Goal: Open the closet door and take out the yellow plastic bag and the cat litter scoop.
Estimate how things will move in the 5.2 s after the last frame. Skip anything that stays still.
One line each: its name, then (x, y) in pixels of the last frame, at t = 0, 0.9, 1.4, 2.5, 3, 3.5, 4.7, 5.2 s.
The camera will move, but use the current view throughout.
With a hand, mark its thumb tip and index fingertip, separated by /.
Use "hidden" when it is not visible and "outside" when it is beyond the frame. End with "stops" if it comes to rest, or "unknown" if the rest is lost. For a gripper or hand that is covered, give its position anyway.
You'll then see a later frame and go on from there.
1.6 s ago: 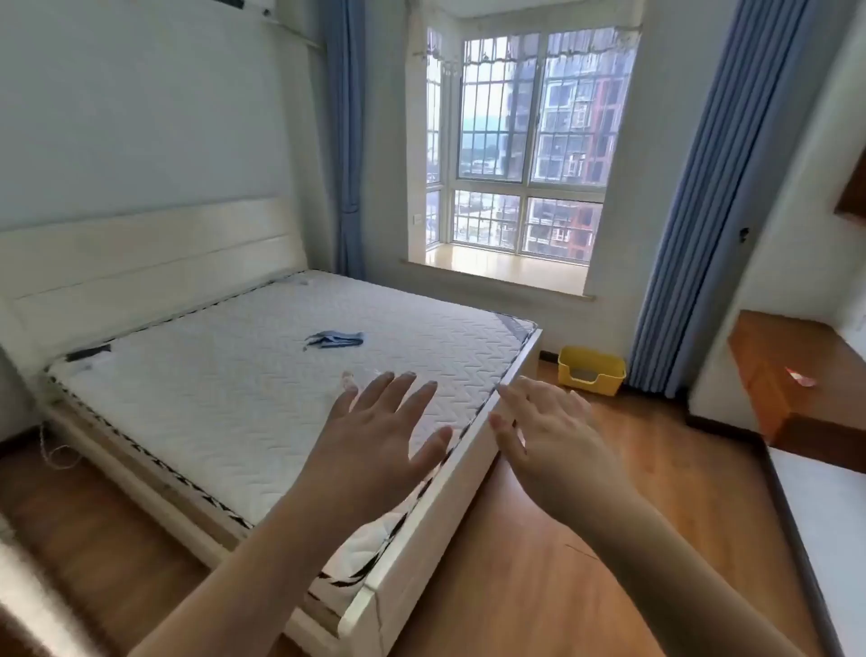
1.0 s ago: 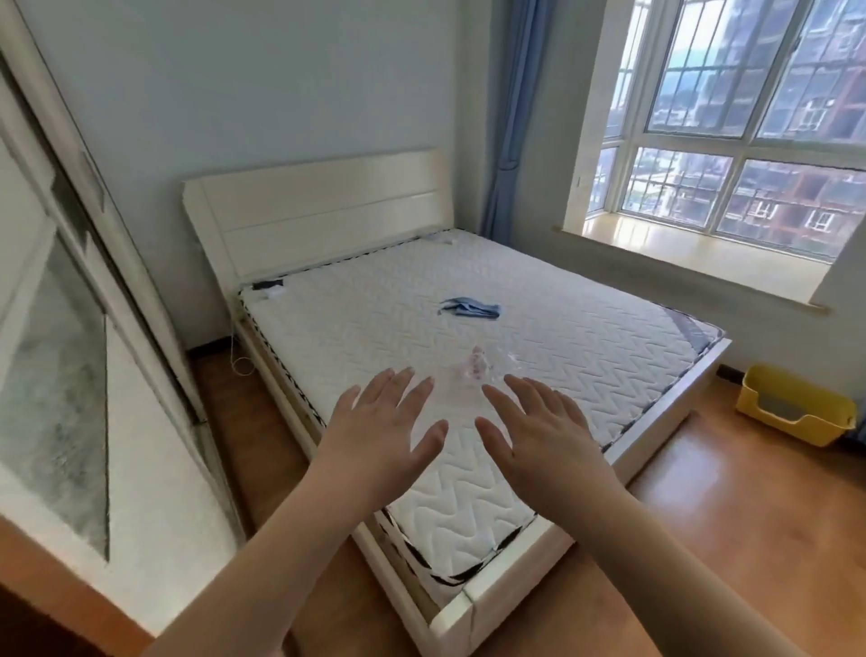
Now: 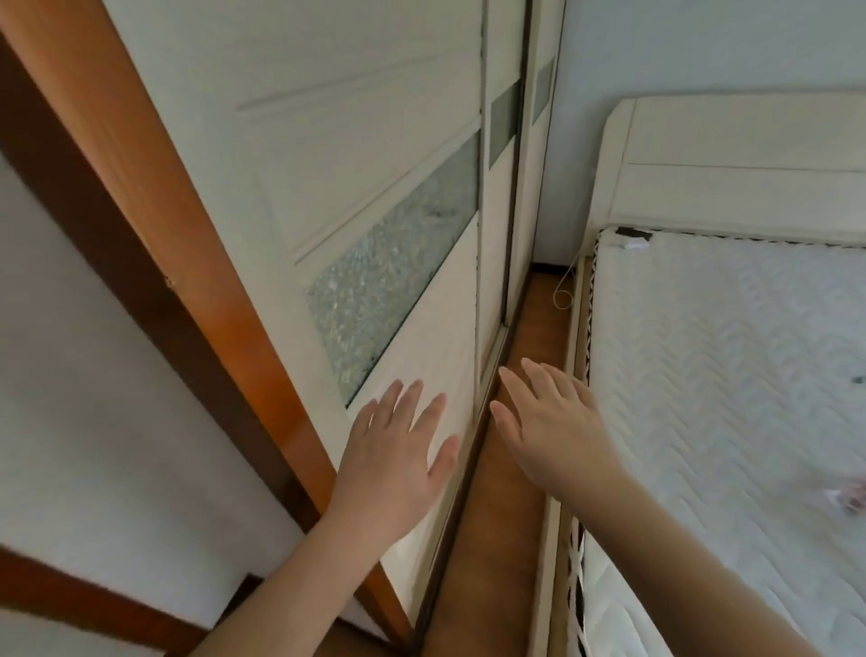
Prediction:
white sliding closet door: (399, 257) (399, 257) (417, 220) (440, 163) (414, 148) (424, 143) (475, 91) (497, 77)
left hand: (455, 437)/(445, 383) (420, 401)/(392, 385) (421, 404)/(382, 395) (382, 370)/(332, 316) (398, 362)/(336, 315) (401, 360)/(361, 300) (471, 258)/(449, 206) (479, 228)/(472, 178)
right hand: (498, 404)/(508, 374) (382, 299)/(389, 258) (355, 255)/(389, 240) (262, 193)/(251, 76) (267, 194)/(264, 82) (292, 179)/(295, 76) (416, 109)/(425, 51) (451, 95)/(462, 50)

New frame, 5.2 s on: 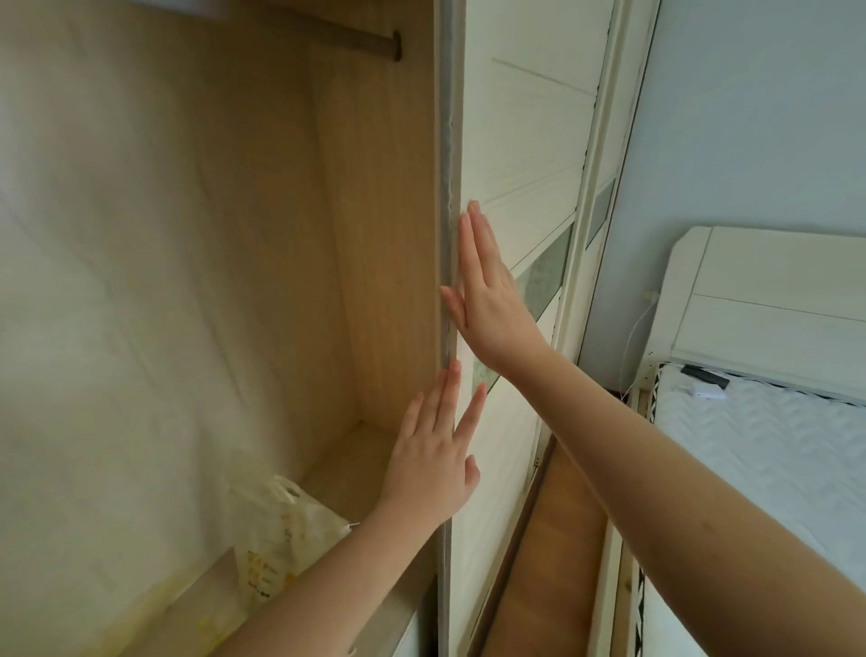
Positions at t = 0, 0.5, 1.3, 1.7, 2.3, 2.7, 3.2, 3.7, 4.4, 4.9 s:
white sliding closet door: (528, 244) (548, 222) (548, 229) (503, 434) stops
left hand: (479, 457)/(475, 383) (503, 397)/(512, 336) (494, 387)/(504, 332) (371, 438)/(370, 392) (228, 608)/(204, 568) outside/(166, 637) outside outside outside outside
right hand: (444, 278)/(469, 217) (492, 253)/(511, 196) (496, 251)/(512, 199) (413, 299)/(435, 249) (228, 494)/(218, 447) (236, 577)/(223, 535) (238, 639)/(216, 605) outside outside outside

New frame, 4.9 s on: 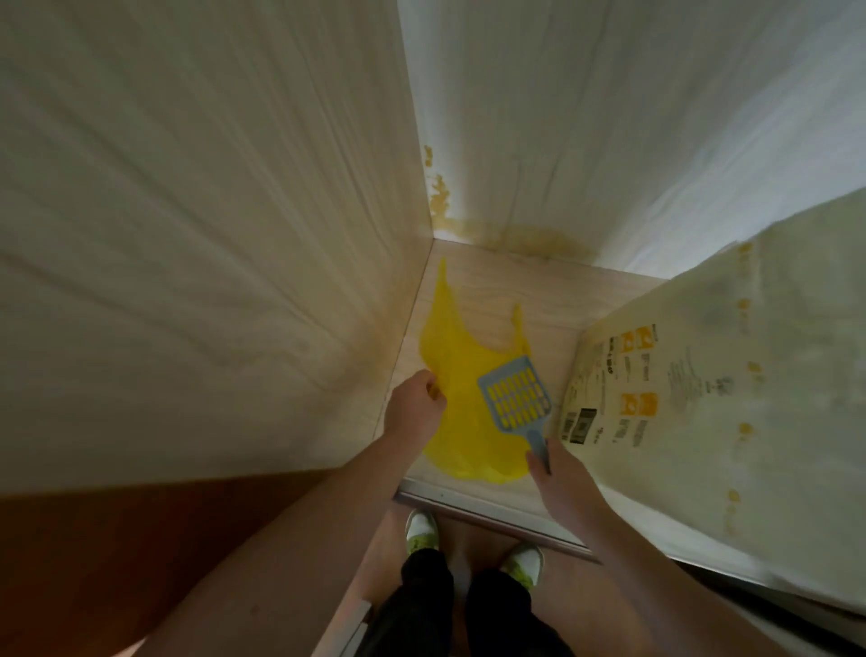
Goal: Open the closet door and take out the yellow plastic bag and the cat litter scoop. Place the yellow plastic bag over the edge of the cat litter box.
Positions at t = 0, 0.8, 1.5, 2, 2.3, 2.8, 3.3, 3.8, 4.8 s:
yellow plastic bag: (464, 406) (494, 531) (568, 654) outside outside outside outside outside outside
light blue litter scoop: (518, 404) (608, 491) (692, 655) outside outside outside outside outside hidden
left hand: (437, 394)/(435, 394) (440, 487)/(442, 459) (583, 603)/(573, 592) (614, 629)/(620, 655) (594, 634)/(606, 651) outside outside outside unknown
right hand: (526, 450)/(532, 465) (620, 614)/(631, 652) outside outside outside outside outside outside unknown

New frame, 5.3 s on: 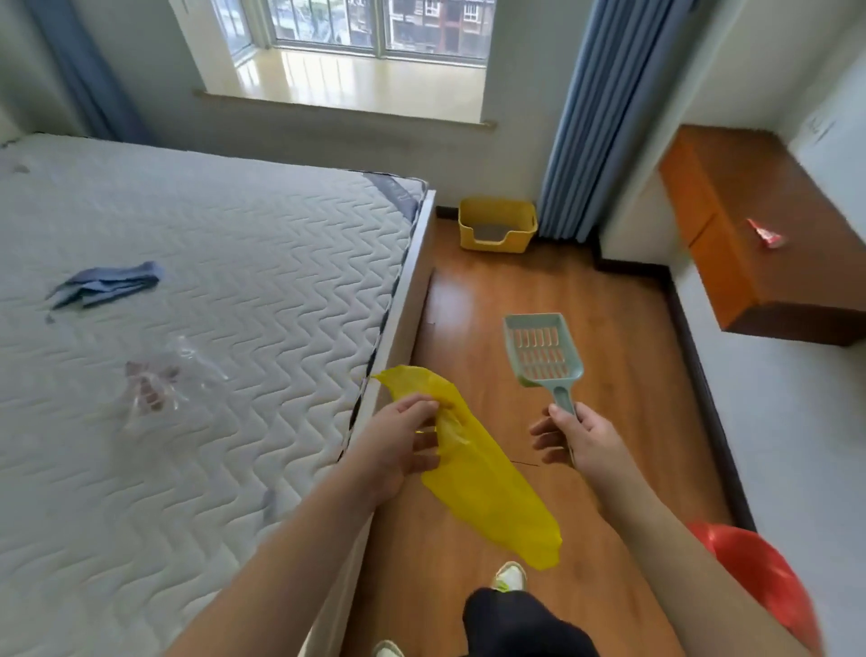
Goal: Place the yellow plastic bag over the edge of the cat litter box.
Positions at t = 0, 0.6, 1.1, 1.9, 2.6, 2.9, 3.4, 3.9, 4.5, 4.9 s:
yellow plastic bag: (480, 467) (588, 339) (553, 270) (502, 192) (529, 143) (514, 130) (500, 93) (518, 101) (531, 85) (526, 96)
light blue litter scoop: (544, 355) (624, 269) (594, 217) (558, 158) (561, 127) (540, 114) (533, 90) (540, 99) (550, 66) (541, 64)
left hand: (437, 405)/(446, 402) (556, 291)/(564, 291) (529, 239)/(535, 237) (496, 176)/(499, 178) (521, 133)/(518, 135) (506, 126)/(501, 127) (494, 106)/(493, 97) (509, 112)/(509, 105) (512, 97)/(521, 92) (528, 83)/(527, 93)
right hand: (551, 409)/(540, 423) (630, 305)/(618, 316) (598, 245)/(589, 255) (558, 179)/(551, 186) (560, 143)/(557, 149) (540, 130)/(537, 134) (520, 96)/(519, 106) (522, 102)/(521, 108) (536, 92)/(547, 84) (530, 88)/(535, 82)

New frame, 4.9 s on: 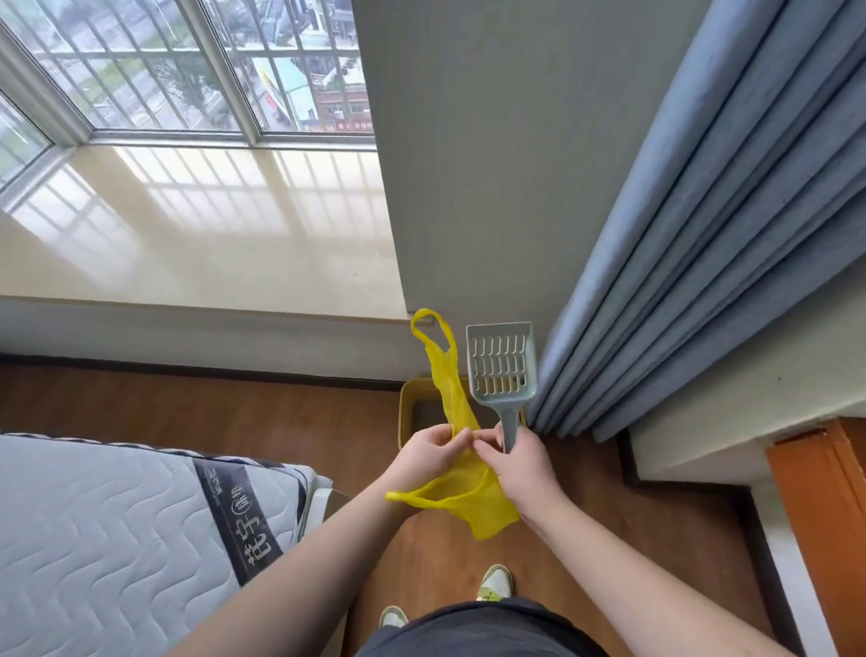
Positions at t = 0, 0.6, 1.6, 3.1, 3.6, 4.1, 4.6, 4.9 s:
yellow plastic bag: (467, 485) (447, 452) (467, 465) (446, 518) (423, 557) (448, 535) (452, 520) (453, 511)
light blue litter scoop: (502, 368) (592, 435) (510, 362) (507, 433) (473, 469) (499, 468) (483, 467) (483, 461)
left hand: (472, 430)/(473, 446) (359, 429)/(373, 424) (461, 414)/(466, 416) (411, 492)/(396, 494) (379, 498)/(382, 508) (408, 499)/(409, 507) (416, 502)/(419, 497) (425, 491)/(429, 483)
right hand: (477, 444)/(488, 448) (552, 491)/(551, 487) (495, 428)/(505, 419) (519, 492)/(525, 486) (474, 514)/(479, 521) (495, 510)/(498, 507) (492, 500)/(497, 497) (487, 484)/(491, 475)

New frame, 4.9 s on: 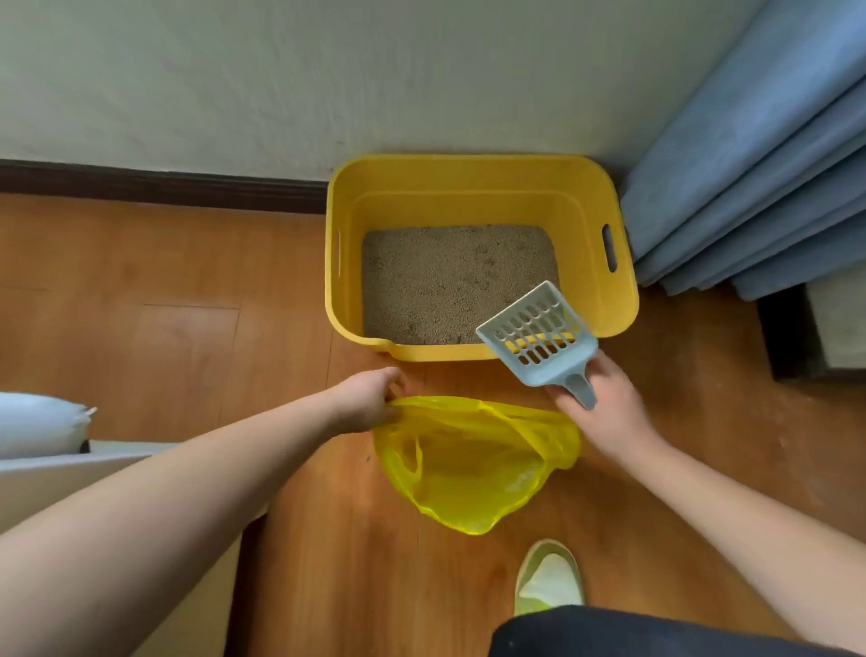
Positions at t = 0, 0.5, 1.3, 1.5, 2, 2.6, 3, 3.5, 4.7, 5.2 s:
yellow plastic bag: (470, 458) (422, 414) (440, 411) (438, 407) (446, 419) (433, 406) (424, 401) (433, 390) (443, 401) (454, 400)
light blue litter scoop: (540, 340) (463, 454) (495, 442) (486, 439) (519, 408) (467, 451) (478, 412) (491, 409) (487, 495) (490, 455)
left hand: (398, 412)/(405, 394) (386, 374)/(376, 393) (417, 417)/(417, 400) (393, 426)/(422, 415) (398, 418)/(404, 405) (399, 467)/(372, 444) (380, 397)/(377, 394) (380, 420)/(403, 377) (408, 419)/(404, 409) (397, 429)/(393, 414)
right hand: (553, 393)/(558, 371) (529, 466)/(496, 433) (546, 454)/(524, 427) (541, 450)/(516, 417) (561, 423)/(536, 386) (528, 442)/(485, 412) (521, 405)/(500, 369) (545, 406)/(500, 379) (485, 412)/(468, 407) (528, 421)/(524, 418)

